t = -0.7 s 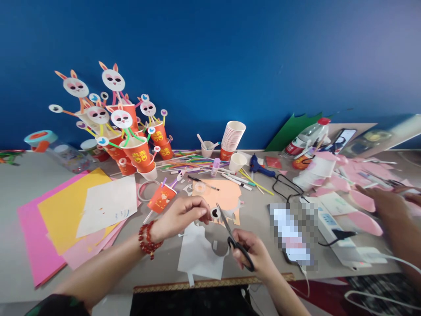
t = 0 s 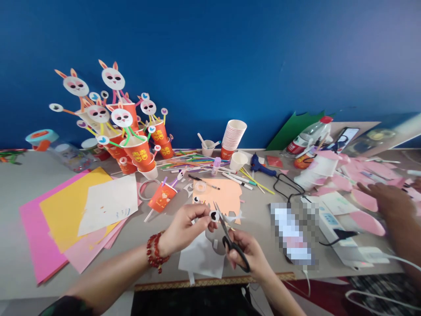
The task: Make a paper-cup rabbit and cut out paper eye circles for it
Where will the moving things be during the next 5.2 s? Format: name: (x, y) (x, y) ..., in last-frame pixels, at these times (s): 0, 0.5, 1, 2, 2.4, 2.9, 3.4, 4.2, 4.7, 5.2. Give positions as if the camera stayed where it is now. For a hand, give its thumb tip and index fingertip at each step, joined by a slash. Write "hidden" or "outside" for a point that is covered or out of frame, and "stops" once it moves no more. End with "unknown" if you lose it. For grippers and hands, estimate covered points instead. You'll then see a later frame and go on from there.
black-handled scissors: (230, 240) (230, 240) (230, 240) (233, 240) (235, 230) (213, 202) (218, 195) (216, 199) (208, 209) (211, 201)
paper eye circle: (214, 216) (214, 216) (214, 218) (220, 217) (219, 217) (203, 227) (202, 210) (198, 214) (200, 217) (199, 211)
left hand: (212, 217)/(211, 230) (211, 218)/(212, 231) (210, 220)/(209, 231) (209, 218)/(207, 224) (209, 218)/(207, 224) (198, 225)/(197, 233) (201, 212)/(201, 215) (197, 212)/(196, 215) (195, 219)/(199, 219) (199, 217)/(199, 205)
right hand: (229, 254)/(233, 251) (231, 253)/(234, 252) (230, 253)/(236, 253) (235, 252)/(239, 252) (233, 236)/(242, 242) (207, 219)/(208, 210) (207, 203)/(211, 199) (207, 204)/(210, 201) (204, 214)/(206, 210) (202, 210)/(208, 206)

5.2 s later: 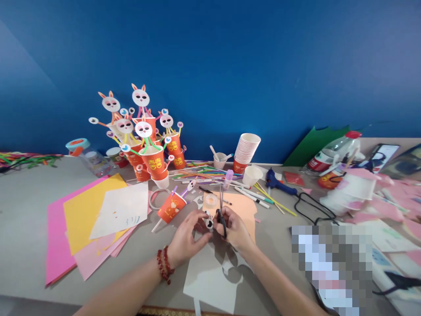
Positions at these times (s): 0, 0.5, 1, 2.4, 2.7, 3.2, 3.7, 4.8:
black-handled scissors: (222, 217) (222, 216) (253, 210) (260, 268) stops
red paper-cup rabbit with purple straws: (172, 207) (172, 207) (172, 207) (172, 207) (175, 202) (178, 214) (175, 211) (178, 207)
paper eye circle: (210, 224) (207, 224) (208, 223) (223, 213) stops
right hand: (212, 225)/(219, 221) (211, 225)/(216, 220) (253, 213)/(260, 219) (277, 251)/(266, 250) (245, 227)/(248, 233) (238, 221)/(243, 229) (242, 219)/(245, 225) (225, 184)/(229, 180)

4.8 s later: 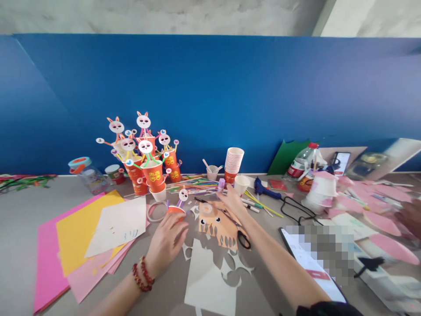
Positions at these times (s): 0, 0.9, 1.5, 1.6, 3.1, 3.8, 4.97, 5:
roll of double-sided tape: (157, 212) (153, 210) (150, 209) (154, 210) (205, 232) (201, 224) stops
left hand: (184, 229)/(189, 226) (162, 213)/(167, 209) (148, 214)/(149, 213) (157, 221)/(156, 219) (199, 234)/(205, 233) (202, 240)/(207, 237) (202, 236)/(207, 235) (202, 236)/(207, 236)
right hand: (218, 192)/(221, 189) (214, 214)/(207, 214) (226, 211)/(222, 211) (225, 213)/(221, 213) (212, 236)/(213, 235) (217, 234)/(213, 226) (213, 235)/(212, 237) (212, 235)/(212, 238)

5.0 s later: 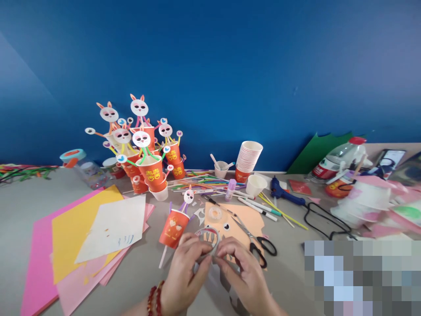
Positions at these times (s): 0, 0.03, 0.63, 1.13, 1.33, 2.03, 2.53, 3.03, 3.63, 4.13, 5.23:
paper eye circle: (226, 226) (226, 226) (226, 226) (226, 226) (226, 226) (228, 229) (229, 229) (217, 231) (209, 246) stops
roll of double-sided tape: (207, 241) (207, 242) (206, 243) (217, 263) (219, 273) stops
left hand: (206, 256)/(213, 256) (206, 256)/(213, 258) (205, 257)/(213, 261) (211, 272)/(216, 276) (221, 302)/(225, 303) (217, 279)/(222, 288) (217, 276)/(222, 286) (210, 243)/(207, 254) (206, 243)/(201, 248) (206, 247)/(206, 253) (204, 247)/(204, 254)
right hand: (221, 257)/(220, 261) (220, 257)/(220, 262) (219, 260)/(219, 267) (243, 228)/(238, 221) (234, 231)/(227, 216) (231, 231)/(226, 210) (236, 233)/(228, 210) (223, 252)/(215, 238) (220, 254)/(216, 238) (215, 247)/(217, 251) (216, 246)/(211, 248)

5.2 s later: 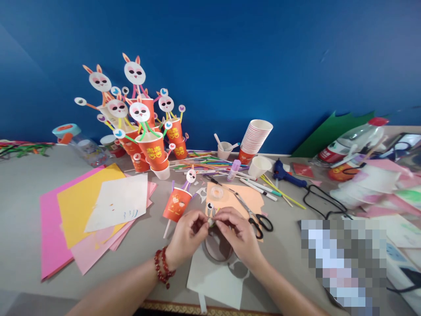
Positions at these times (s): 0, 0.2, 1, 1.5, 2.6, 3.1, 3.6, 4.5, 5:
paper eye circle: (211, 222) (213, 223) (214, 221) hidden (236, 207) stops
roll of double-sided tape: (218, 243) (219, 243) (219, 244) (221, 244) (212, 216) (207, 216) stops
left hand: (207, 222)/(206, 228) (207, 224)/(206, 229) (209, 221)/(210, 226) (227, 269)/(218, 252) (211, 233)/(217, 223) (212, 233)/(218, 222) (212, 234)/(219, 222) (207, 234)/(218, 224) (207, 233)/(218, 225)
right hand: (218, 221)/(214, 223) (224, 217)/(222, 207) (224, 219)/(227, 225) (242, 205)/(241, 208) (225, 232)/(220, 226) (222, 227)/(222, 229) (222, 228)/(221, 228) (222, 234)/(220, 237) (221, 234)/(219, 239)

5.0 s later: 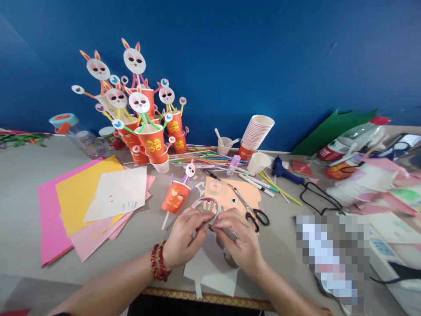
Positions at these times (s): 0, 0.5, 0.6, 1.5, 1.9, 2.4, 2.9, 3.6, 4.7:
paper eye circle: (209, 199) (209, 199) hidden hidden hidden hidden (212, 199) (221, 213) (220, 209)
roll of double-sided tape: (207, 212) (214, 219) (205, 206) (149, 201) stops
left hand: (205, 225)/(216, 218) (207, 226)/(217, 221) (195, 213)/(206, 205) (210, 211)/(215, 205) (211, 201)/(212, 197) (210, 200)/(213, 195) (214, 203)/(213, 201) (219, 212)/(221, 208) (214, 206)/(217, 202)
right hand: (219, 226)/(216, 231) (224, 235)/(221, 238) (237, 222)/(236, 226) (236, 205)/(234, 204) (238, 206)/(235, 205) (237, 205)/(233, 203) (239, 205)/(236, 205) (232, 214)/(229, 216) (233, 212)/(225, 210)

